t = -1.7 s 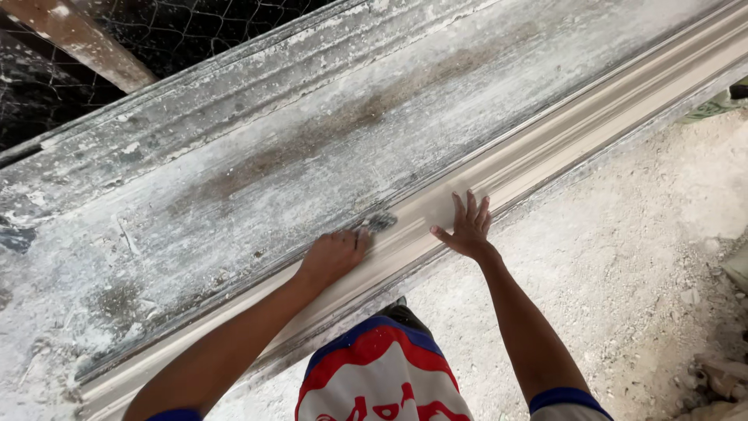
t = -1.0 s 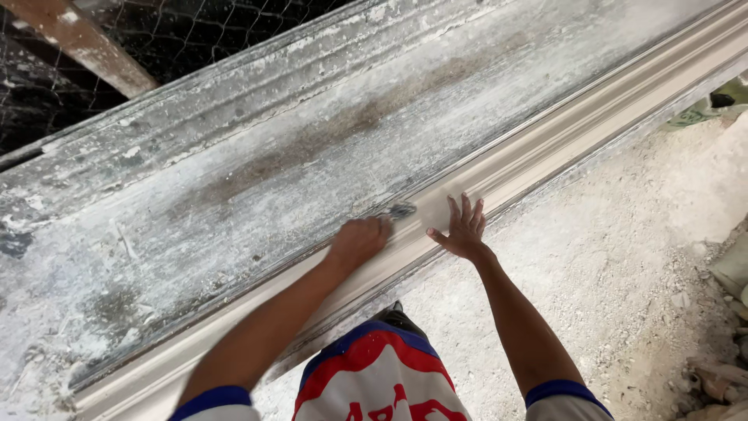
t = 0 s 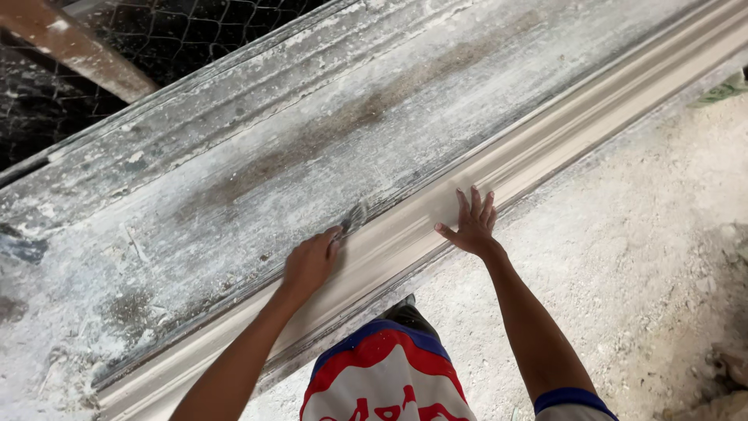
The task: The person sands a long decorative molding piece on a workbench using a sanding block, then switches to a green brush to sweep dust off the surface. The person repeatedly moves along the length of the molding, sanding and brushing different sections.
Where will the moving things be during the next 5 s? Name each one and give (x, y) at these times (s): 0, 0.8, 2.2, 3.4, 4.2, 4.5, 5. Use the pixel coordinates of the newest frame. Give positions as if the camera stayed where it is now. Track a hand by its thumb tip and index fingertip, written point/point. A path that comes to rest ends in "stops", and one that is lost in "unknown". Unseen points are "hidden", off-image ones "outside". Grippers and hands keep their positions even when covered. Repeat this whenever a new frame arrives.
metal putty knife scraper: (347, 225) (451, 157) (443, 185) (453, 163) (549, 99) (517, 130) (564, 119)
left hand: (339, 242)/(342, 226) (441, 172)/(444, 164) (430, 207)/(435, 193) (448, 180)/(439, 181) (537, 114)/(528, 117) (498, 146)/(505, 126) (548, 127)/(544, 132)
right hand: (433, 229)/(459, 190) (435, 226)/(457, 188) (503, 181)/(522, 145) (508, 174)/(528, 138) (519, 183)/(536, 141) (589, 135)/(603, 103) (598, 137)/(611, 102)

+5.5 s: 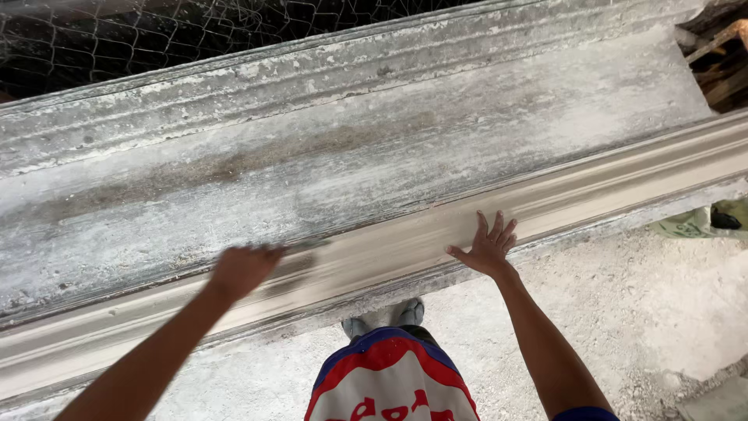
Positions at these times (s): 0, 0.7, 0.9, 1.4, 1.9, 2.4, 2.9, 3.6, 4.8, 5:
metal putty knife scraper: (294, 247) (301, 235) (382, 215) (324, 232) (513, 180) (377, 206) (485, 185) (527, 179) (541, 170) (572, 166)
left hand: (270, 260)/(283, 243) (293, 246)/(292, 243) (367, 227)/(363, 225) (308, 249)/(310, 235) (498, 194)/(491, 195) (364, 216)/(361, 207) (470, 196)/(470, 183) (499, 191)/(518, 175) (531, 181)/(525, 177) (560, 174)/(555, 164)
right hand: (447, 252)/(482, 212) (446, 251)/(481, 212) (449, 252)/(484, 213) (453, 254)/(488, 214) (476, 265)/(478, 230) (566, 203)/(601, 175) (564, 210)/(593, 179) (569, 206)/(596, 173) (574, 204)/(599, 172) (577, 206)/(603, 172)

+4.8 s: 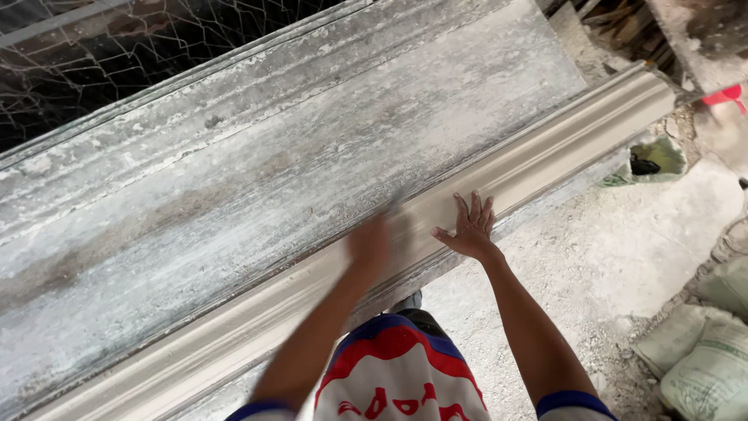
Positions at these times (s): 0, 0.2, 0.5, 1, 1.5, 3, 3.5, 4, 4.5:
metal putty knife scraper: (392, 206) (423, 196) (325, 242) (506, 153) (444, 172) (457, 176) (500, 160) (578, 128) (517, 173)
left hand: (380, 220)/(379, 214) (411, 207)/(409, 194) (313, 260)/(313, 238) (497, 168)/(492, 153) (434, 184)/(427, 170) (449, 189)/(443, 177) (497, 174)/(495, 161) (570, 146)/(563, 138) (509, 184)/(516, 171)
right hand: (433, 233)/(458, 193) (436, 235)/(460, 195) (448, 222)/(473, 184) (506, 211)/(514, 178) (545, 162)/(573, 133) (553, 167)/(579, 137) (640, 134)/(654, 112) (655, 123)/(675, 103) (655, 118)/(674, 103)

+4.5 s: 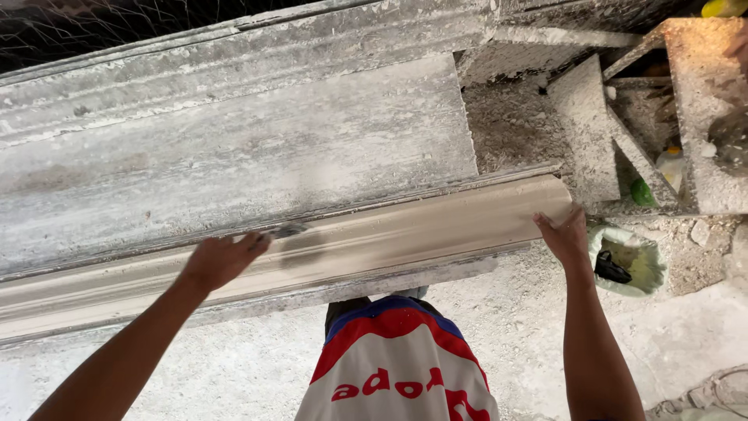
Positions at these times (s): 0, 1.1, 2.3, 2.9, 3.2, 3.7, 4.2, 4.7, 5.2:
metal putty knife scraper: (276, 233) hidden (464, 187) (451, 202) (507, 187) (504, 183) (560, 174) (538, 179) (524, 187)
left hand: (255, 243)/(275, 230) (478, 201)/(472, 206) (449, 194)/(446, 182) (437, 214)/(443, 196) (490, 198)/(491, 189) (498, 190)/(491, 181) (541, 181)/(533, 185) (524, 189)/(527, 175) (506, 197)/(506, 184)
right hand: (533, 215)/(576, 204) (537, 211)/(584, 191) (553, 216)/(592, 203) (550, 217)/(587, 200) (551, 218)/(582, 201) (555, 221)/(586, 205) (549, 228)/(592, 203) (554, 224)/(593, 204) (555, 223)/(591, 204)

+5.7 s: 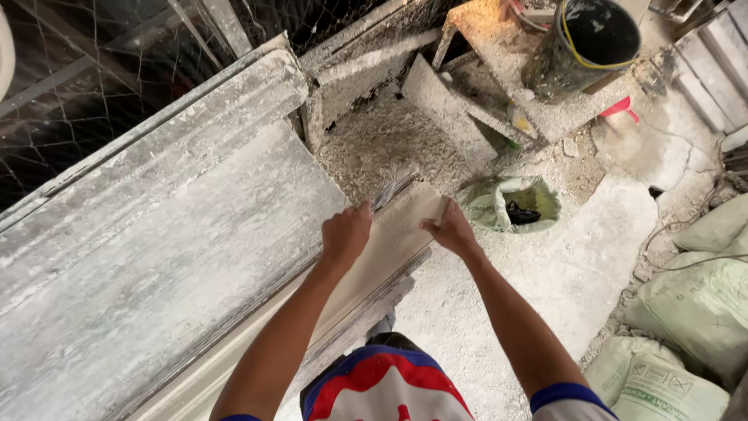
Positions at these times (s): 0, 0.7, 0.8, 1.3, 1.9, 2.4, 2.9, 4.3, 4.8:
metal putty knife scraper: (379, 202) (376, 209) (384, 198) (399, 193) (303, 275) (374, 167) (334, 191) outside outside
left hand: (363, 219)/(358, 208) (367, 223)/(365, 213) (366, 215)/(365, 209) (395, 203)/(393, 197) (294, 294)/(293, 274) (358, 189)/(365, 177) (321, 205)/(329, 200) outside outside
right hand: (418, 223)/(444, 200) (419, 225)/(441, 199) (418, 227)/(441, 199) (416, 231)/(438, 203) (421, 229)/(441, 206) (419, 228)/(438, 204) (424, 225)/(451, 198) outside outside

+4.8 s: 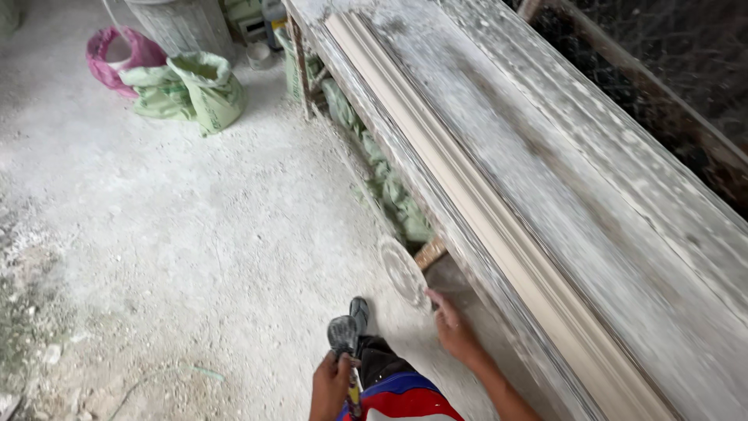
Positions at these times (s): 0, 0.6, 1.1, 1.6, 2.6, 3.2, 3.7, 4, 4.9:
metal putty knife scraper: (345, 351) (335, 128) (329, 30) (337, 37) (334, 24) (329, 25) (332, 19) (330, 10) (354, 18)
left hand: (346, 354)/(352, 358) (331, 129)/(331, 140) (316, 31)/(325, 21) (333, 41)/(337, 42) (325, 29)/(331, 28) (316, 25)/(325, 23) (324, 25)/(326, 27) (319, 8)/(323, 14) (345, 9)/(356, 16)
right hand: (433, 311)/(426, 289) (334, 142)/(340, 123) (327, 36)/(333, 32) (334, 29)/(341, 33) (329, 14)/(334, 13) (322, 13)/(327, 11) (319, 19)/(334, 18) (336, 62)/(350, 63) (370, 99)/(386, 122)

